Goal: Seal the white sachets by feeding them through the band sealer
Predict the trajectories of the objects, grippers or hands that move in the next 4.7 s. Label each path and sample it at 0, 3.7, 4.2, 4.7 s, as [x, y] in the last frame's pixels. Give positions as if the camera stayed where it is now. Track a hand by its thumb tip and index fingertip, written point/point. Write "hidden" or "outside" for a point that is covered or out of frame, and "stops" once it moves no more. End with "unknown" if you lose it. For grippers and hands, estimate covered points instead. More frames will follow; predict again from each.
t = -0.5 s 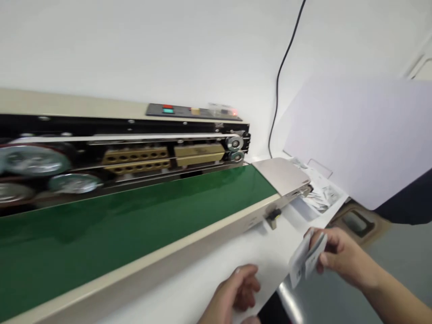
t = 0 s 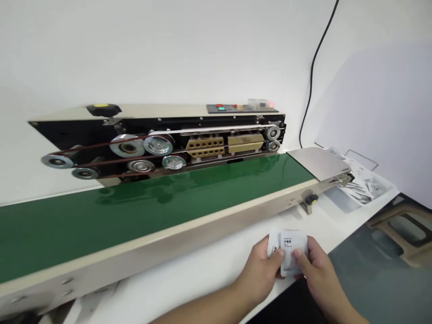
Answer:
stack of white sachets: [288, 251] hidden hidden [259, 247]

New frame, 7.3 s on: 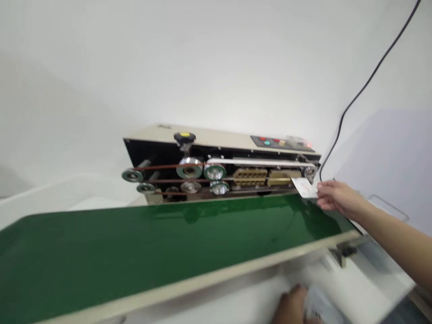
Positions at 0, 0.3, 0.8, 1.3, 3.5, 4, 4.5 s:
stack of white sachets: hidden [322, 317] [321, 315] [322, 303] hidden hidden [322, 298]
white printed sachet: [304, 187] [295, 187] [295, 187] [295, 187] [295, 187] [295, 187] hidden
white printed sachet: hidden hidden hidden outside [325, 182] [317, 181] [306, 183]
right hand: [316, 184]/[317, 182] [360, 270]/[368, 253] outside outside [332, 186]/[333, 186] [325, 185]/[325, 183] [315, 184]/[314, 184]

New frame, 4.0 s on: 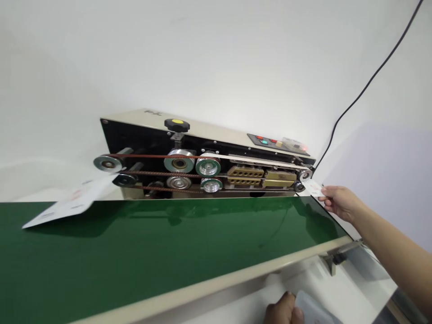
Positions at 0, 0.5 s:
white printed sachet: [313, 188] [303, 190]
right hand: [320, 192]/[321, 191] [311, 191]/[311, 191]

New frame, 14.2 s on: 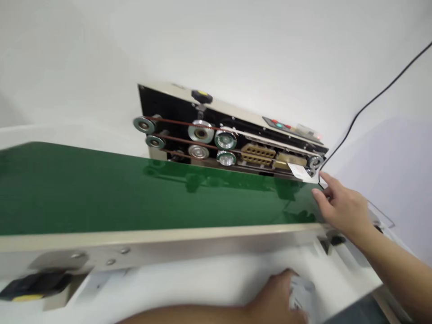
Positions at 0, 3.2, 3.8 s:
white printed sachet: hidden [309, 174] [291, 169]
left hand: [304, 318]/[305, 290] [302, 317]/[302, 286] [287, 274]/[289, 261]
right hand: [318, 191]/[320, 177] [322, 183]/[320, 180] [294, 321]/[290, 315]

